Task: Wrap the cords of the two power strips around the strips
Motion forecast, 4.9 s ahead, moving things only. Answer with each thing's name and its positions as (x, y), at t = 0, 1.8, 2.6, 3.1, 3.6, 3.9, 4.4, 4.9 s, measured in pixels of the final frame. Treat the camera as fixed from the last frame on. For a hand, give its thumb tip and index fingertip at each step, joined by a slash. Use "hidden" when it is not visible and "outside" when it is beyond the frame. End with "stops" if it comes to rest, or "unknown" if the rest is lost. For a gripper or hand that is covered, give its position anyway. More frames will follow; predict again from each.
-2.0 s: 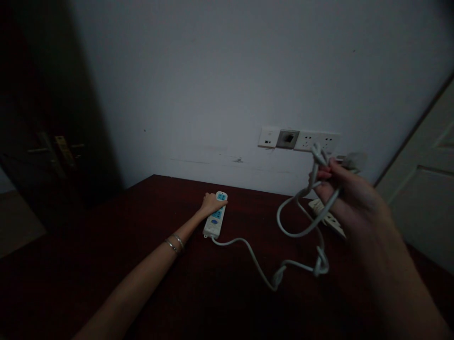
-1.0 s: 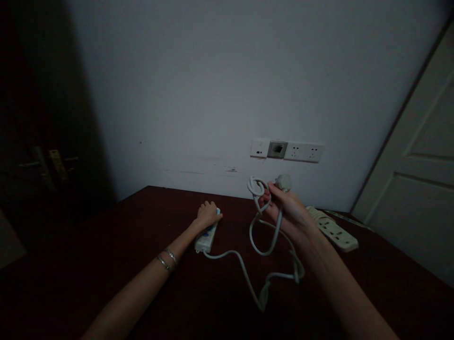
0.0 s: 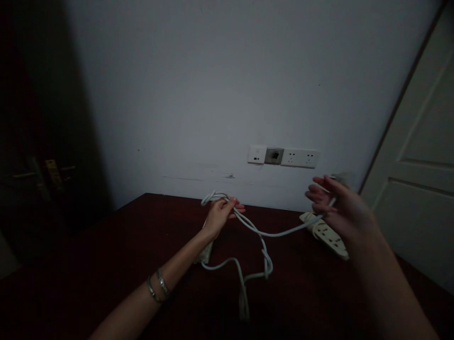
left hand: (237, 197)/(238, 203) (250, 274)/(244, 273) (252, 252)/(267, 252) (228, 195)/(237, 194) (234, 222)/(242, 208) (239, 230)/(247, 212) (254, 245)/(260, 221) (241, 223)/(250, 203)

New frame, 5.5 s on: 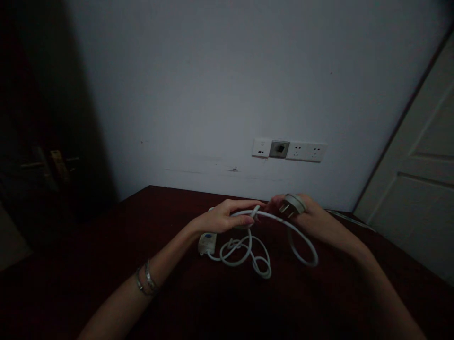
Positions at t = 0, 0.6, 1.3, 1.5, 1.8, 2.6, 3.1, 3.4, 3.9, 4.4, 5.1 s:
left hand: (254, 221)/(265, 206) (241, 199)/(253, 200) (236, 190)/(249, 197) (238, 191)/(249, 195) (240, 196)/(251, 193) (241, 195)/(253, 196) (246, 206)/(254, 199) (251, 208)/(257, 205) (231, 187)/(231, 184) (250, 197)/(247, 187) (263, 216)/(269, 227)
right hand: (274, 207)/(276, 220) (281, 202)/(277, 199) (288, 187)/(285, 186) (271, 207)/(269, 209) (259, 207)/(259, 202) (259, 201)/(249, 197) (261, 206)/(250, 197) (258, 207)/(251, 205) (268, 216)/(262, 228) (246, 208)/(248, 222) (296, 183)/(292, 193)

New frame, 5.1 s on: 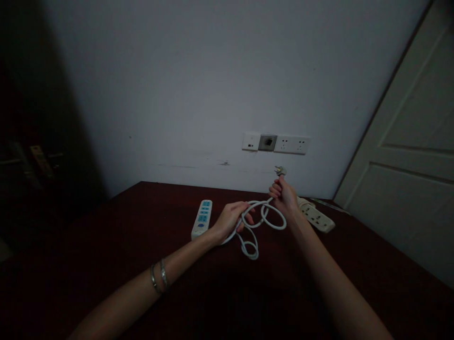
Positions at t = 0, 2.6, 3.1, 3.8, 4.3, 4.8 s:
left hand: (249, 203)/(255, 213) (231, 212)/(232, 221) (221, 203)/(222, 209) (223, 213)/(224, 218) (231, 220)/(234, 220) (225, 208)/(226, 210)
right hand: (280, 172)/(277, 182) (323, 158)/(311, 165) (229, 198)/(236, 213) (241, 182)/(240, 192) (244, 185)/(242, 192) (244, 198)/(240, 202)

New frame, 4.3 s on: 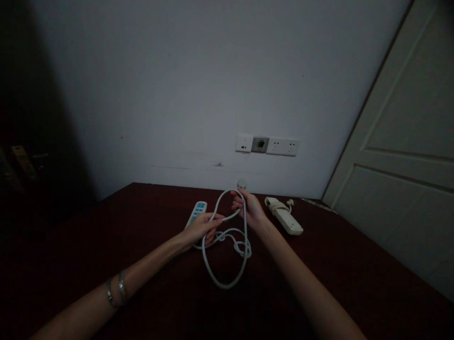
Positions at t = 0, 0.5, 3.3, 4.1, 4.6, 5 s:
white power strip with blue sockets and cord: (196, 217) (195, 219) (180, 263) (184, 264) (191, 235) (191, 233)
left hand: (224, 221)/(226, 221) (218, 210)/(218, 212) (239, 284)/(268, 230) (216, 225)/(225, 216) (218, 236)/(222, 237) (217, 257)/(220, 253)
right hand: (237, 187)/(234, 193) (236, 199)/(232, 203) unknown

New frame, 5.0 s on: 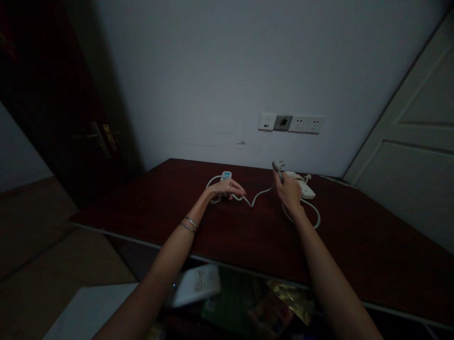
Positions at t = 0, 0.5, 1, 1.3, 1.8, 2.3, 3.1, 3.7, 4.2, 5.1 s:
left hand: (244, 195)/(245, 196) (241, 198)/(247, 191) (244, 191)/(246, 181) (247, 194)/(250, 182) (250, 196)/(252, 181) (251, 195)/(251, 181) (249, 201)/(253, 180) (252, 203)/(254, 181) (247, 192)/(246, 173) (253, 190)/(250, 177)
right hand: (275, 174)/(278, 178) (268, 181)/(266, 182) (259, 183)/(258, 196) (261, 183)/(264, 191) (260, 187)/(262, 191) (259, 185)/(258, 192) (269, 180)/(266, 183) (261, 185)/(259, 188) (263, 184)/(261, 191) (259, 185)/(262, 195)

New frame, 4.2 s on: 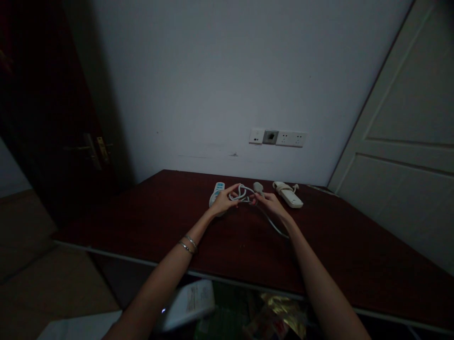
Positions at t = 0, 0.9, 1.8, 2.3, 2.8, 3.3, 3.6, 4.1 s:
right hand: (255, 194)/(254, 202) (251, 196)/(255, 205) (253, 198)/(254, 203) (254, 197)/(257, 204) (250, 199)/(252, 207) (244, 200)/(245, 199) (248, 199)/(247, 196) (251, 200)/(251, 198)

